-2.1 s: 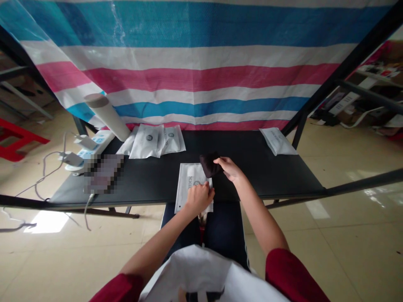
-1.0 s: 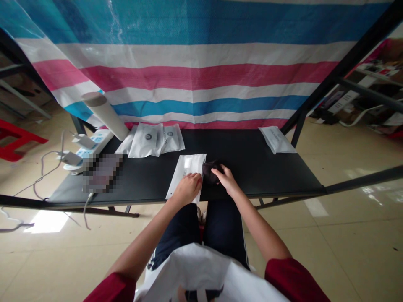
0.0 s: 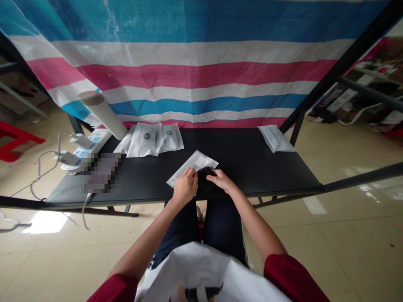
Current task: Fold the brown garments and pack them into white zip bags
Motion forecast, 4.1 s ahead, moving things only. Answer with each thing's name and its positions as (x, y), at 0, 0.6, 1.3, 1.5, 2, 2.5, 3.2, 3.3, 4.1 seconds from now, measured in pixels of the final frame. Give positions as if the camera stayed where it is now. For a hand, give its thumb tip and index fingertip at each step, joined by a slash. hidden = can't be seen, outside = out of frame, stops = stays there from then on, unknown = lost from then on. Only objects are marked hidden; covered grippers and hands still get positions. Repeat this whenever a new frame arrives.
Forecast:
white zip bag with logo: (192, 171) (190, 179) (192, 183) (194, 180) (193, 180) (193, 179) (198, 188) (196, 185) (203, 169)
left hand: (197, 174)/(196, 179) (205, 180)/(204, 184) (206, 180)/(206, 185) (210, 182)/(209, 186) (215, 203)/(209, 193) (207, 200)/(207, 202) (216, 208)/(218, 212) (213, 205)/(214, 207) (211, 221)/(216, 223)
right hand: (205, 177)/(203, 175) (206, 169)/(205, 172) (199, 178)/(201, 180) (198, 170)/(198, 174) (212, 177)/(212, 179) (206, 194)/(212, 192) (208, 161)/(212, 163) (206, 159)/(209, 161) (200, 179)/(201, 165)

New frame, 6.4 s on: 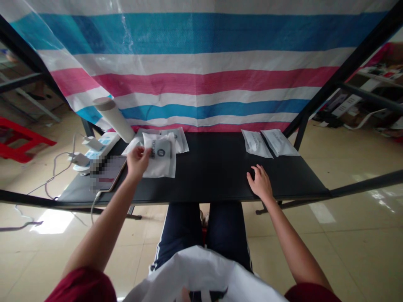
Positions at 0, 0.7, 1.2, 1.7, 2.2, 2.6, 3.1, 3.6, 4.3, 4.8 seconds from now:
white zip bag with logo: (159, 156) (205, 186) (205, 189) (201, 188) (199, 183) (199, 183) (199, 182) (200, 182) (203, 181) (205, 183)
dark brown garment: hidden hidden hidden hidden hidden hidden hidden hidden (233, 174) (207, 173)
left hand: (155, 153)/(150, 158) (189, 173)/(182, 171) (210, 161)/(211, 160) (212, 163)/(213, 164) (209, 158)/(210, 160) (209, 157)/(209, 156) (201, 179)/(198, 165) (203, 182)/(201, 166) (204, 177)/(203, 169) (194, 177)/(191, 167)
right hand: (248, 173)/(251, 167) (249, 171)/(250, 167) (213, 161)/(212, 164) (213, 172)/(212, 176) (212, 198)/(211, 202) (216, 194)/(215, 193) (208, 178)/(207, 178) (205, 178)/(207, 176) (239, 171)/(237, 171) (219, 171)/(221, 172)

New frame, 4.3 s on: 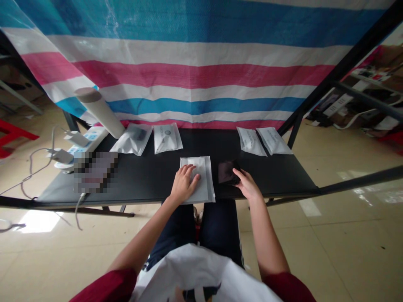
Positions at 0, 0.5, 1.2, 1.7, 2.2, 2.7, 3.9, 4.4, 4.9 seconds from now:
dark brown garment: (228, 172) (201, 172) (201, 171) (202, 173) (201, 179) (201, 178) (201, 169) stops
left hand: (198, 176)/(197, 167) (188, 175)/(185, 165) (188, 176)/(183, 167) (176, 174)/(172, 164) (172, 181)/(174, 172) (174, 176)/(177, 173) (177, 173)/(177, 174) (186, 188)/(185, 177) (176, 172)/(182, 170)
right hand: (233, 169)/(232, 169) (214, 169)/(215, 170) (216, 168)/(217, 170) (226, 167)/(227, 168) (232, 168)/(231, 171) (231, 175)/(226, 174) (227, 169)/(226, 168) (222, 174)/(223, 171) (230, 170)/(223, 174)

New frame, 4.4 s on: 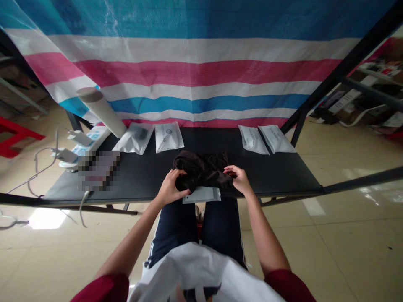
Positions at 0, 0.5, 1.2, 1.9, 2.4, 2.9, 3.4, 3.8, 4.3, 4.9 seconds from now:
dark brown garment: (202, 170) (202, 171) (203, 176) (192, 175) (193, 175) (195, 174) (194, 175) (194, 174) stops
left hand: (187, 187)/(185, 176) (177, 171)/(183, 169) (196, 184)/(195, 173) (148, 188)/(146, 178) (176, 184)/(180, 181) (180, 178)/(176, 162) (180, 178)/(174, 162) (172, 173)/(168, 165) (150, 182)/(145, 180) (154, 179)/(151, 180)
right hand: (223, 173)/(224, 170) (231, 169)/(224, 173) (236, 166)/(232, 167) (222, 174)/(218, 170) stops

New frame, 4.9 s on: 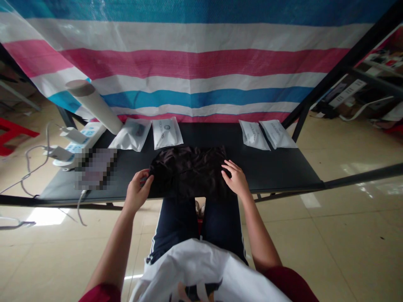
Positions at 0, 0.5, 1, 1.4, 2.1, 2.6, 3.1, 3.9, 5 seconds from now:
dark brown garment: (191, 171) (202, 171) (205, 171) (201, 173) (201, 173) (200, 164) (199, 163) (200, 164) (203, 180)
left hand: (153, 177)/(150, 178) (198, 167)/(197, 168) (210, 184)/(209, 177) (186, 206)/(191, 180) (180, 202)/(187, 184) (180, 170)/(179, 176) (181, 165)/(173, 159) (181, 164)/(177, 162) (173, 186)/(180, 190)
right hand: (223, 172)/(220, 166) (223, 171)/(220, 166) (223, 172)/(220, 166) (232, 174)/(224, 165) (235, 191)/(218, 180) (224, 171)/(226, 181) (222, 169)/(225, 162) unknown

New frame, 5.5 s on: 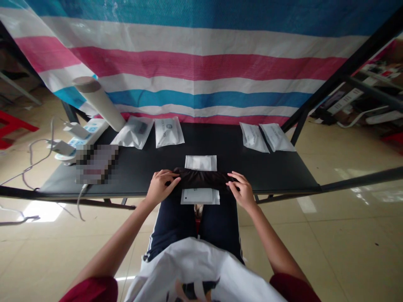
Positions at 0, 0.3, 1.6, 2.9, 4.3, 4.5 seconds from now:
white zip bag with logo: (201, 180) (201, 180) (201, 168) stops
dark brown garment: (201, 180) (202, 178) (201, 170) (201, 170) (202, 159) (201, 157)
left hand: (179, 181)/(177, 185) (184, 178)/(180, 167) (201, 196)/(198, 188) (192, 196)/(202, 187) (195, 164)/(193, 163) (194, 165)/(193, 163)
right hand: (229, 184)/(226, 186) (227, 180)/(230, 166) (203, 145)/(204, 140) (208, 195)/(201, 185) (201, 173)/(199, 166) (200, 164)/(200, 160)

